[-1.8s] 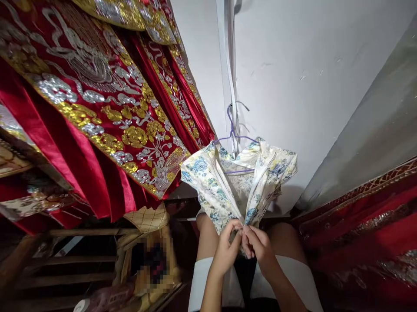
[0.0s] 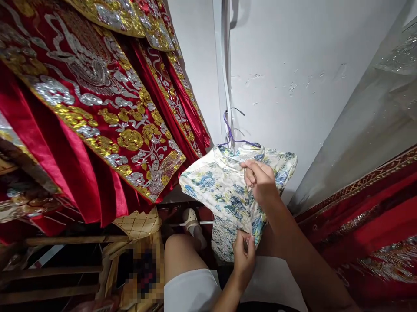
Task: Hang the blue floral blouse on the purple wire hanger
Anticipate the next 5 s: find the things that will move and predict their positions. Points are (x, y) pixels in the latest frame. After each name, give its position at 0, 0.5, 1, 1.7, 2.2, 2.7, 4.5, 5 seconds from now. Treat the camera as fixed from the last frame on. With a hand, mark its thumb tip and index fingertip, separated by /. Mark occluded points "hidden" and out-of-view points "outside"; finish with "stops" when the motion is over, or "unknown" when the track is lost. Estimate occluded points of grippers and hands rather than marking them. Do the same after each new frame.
blue floral blouse: (233, 192) (236, 198) (232, 185) (250, 204) (249, 228) (234, 214) hidden (231, 195)
left hand: (252, 235)/(252, 243) (237, 165)/(237, 169) (176, 180)/(177, 190) (239, 233)/(240, 236) (236, 228)/(242, 230) (206, 229)/(200, 236) unknown
right hand: (245, 161)/(244, 167) (239, 168)/(242, 174) (244, 213)/(248, 223) (252, 218)/(238, 224) (238, 251)/(234, 243) (249, 167)/(244, 156) unknown

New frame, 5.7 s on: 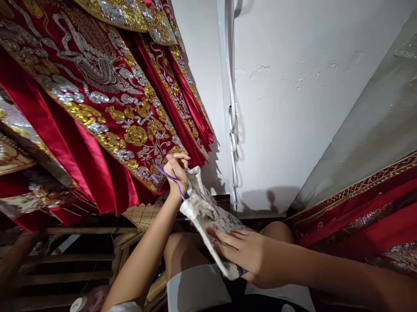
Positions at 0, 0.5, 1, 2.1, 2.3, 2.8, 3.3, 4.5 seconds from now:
blue floral blouse: (212, 221) (176, 264) (226, 179) (224, 189) (224, 189) (234, 183) (238, 188) (235, 184)
purple wire hanger: (179, 184) (181, 199) (249, 127) (239, 141) stops
left hand: (169, 151)/(188, 160) (220, 171)/(227, 165) (199, 183)/(206, 176) (220, 216)/(217, 210) (207, 213)/(198, 210) (244, 227)/(246, 232) (248, 238)/(248, 245) (182, 159)/(182, 168)
right hand: (232, 287)/(205, 243) (235, 206)/(222, 186) (270, 160)/(270, 149) (246, 215)/(246, 216) (250, 217)/(252, 223) (253, 213)/(257, 218) (254, 149)/(261, 153) (248, 195)/(263, 211)

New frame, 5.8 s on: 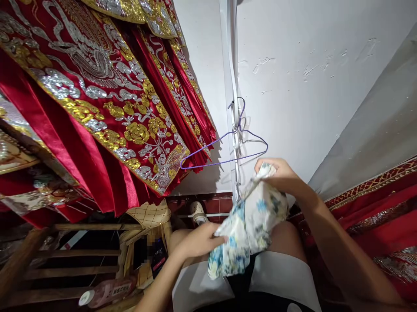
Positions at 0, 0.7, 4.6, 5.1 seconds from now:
blue floral blouse: (249, 225) (241, 197) (220, 196) (231, 187)
purple wire hanger: (235, 142) (252, 141) (237, 136) (237, 137)
left hand: (229, 237)/(221, 245) (200, 177)/(202, 181) unknown
right hand: (259, 180)/(261, 178) (265, 167)/(267, 172) (290, 216)/(283, 218) (254, 217)/(252, 220)

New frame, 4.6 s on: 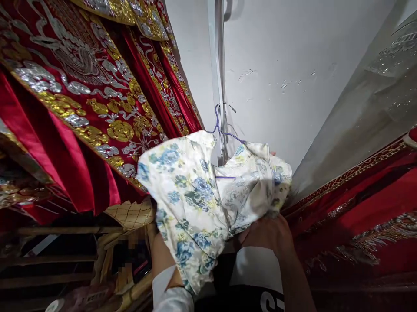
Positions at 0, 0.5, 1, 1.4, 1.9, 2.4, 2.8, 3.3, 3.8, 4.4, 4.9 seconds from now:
blue floral blouse: (205, 195) (217, 187) (214, 187) (212, 189) (212, 187) (212, 185) (224, 178) (223, 181) stops
right hand: (266, 212)/(262, 215) (236, 214)/(234, 218) (229, 208)/(233, 210) (223, 209)/(227, 214) (227, 207)/(231, 214) (229, 211)/(231, 217) (224, 214)/(226, 223) (225, 214)/(224, 221) (223, 214)/(222, 221) (225, 181)/(230, 190) (220, 137)/(220, 145)

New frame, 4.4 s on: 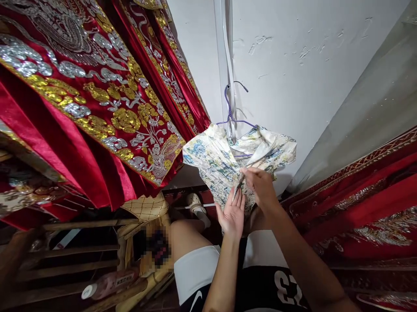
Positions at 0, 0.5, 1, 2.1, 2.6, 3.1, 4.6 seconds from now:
blue floral blouse: (235, 169) (236, 170) (241, 170) (243, 170) (255, 190) (240, 206) (239, 196)
left hand: (216, 199)/(235, 188) (226, 199)/(244, 189) (236, 190)/(236, 179) (190, 182)/(191, 184) (226, 201)/(229, 207) (233, 192)/(235, 177) (219, 199)/(218, 196)
right hand: (240, 169)/(244, 178) (233, 121)/(234, 130) (241, 151)/(242, 158) (250, 195)/(255, 204) (248, 192)/(239, 204) (244, 195)/(238, 190) (249, 153)/(244, 149)

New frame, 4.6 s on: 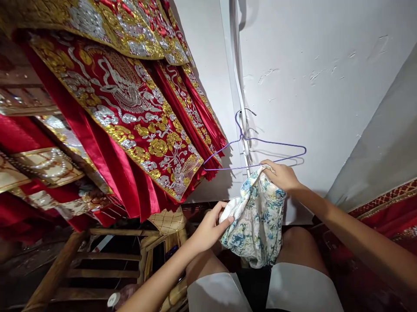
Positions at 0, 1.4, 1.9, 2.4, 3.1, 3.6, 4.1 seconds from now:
blue floral blouse: (255, 217) (255, 208) (261, 198) (257, 197) (220, 234) (222, 208) (239, 199)
purple wire hanger: (246, 149) (260, 150) (242, 143) (241, 143) (181, 170) (243, 157) (248, 146)
left hand: (234, 218)/(233, 215) (235, 155)/(234, 160) (214, 149)/(213, 149) (216, 157)/(217, 162) (180, 142)/(198, 154) unknown
right hand: (265, 170)/(260, 166) (285, 182)/(278, 169) (300, 165)/(300, 170) unknown

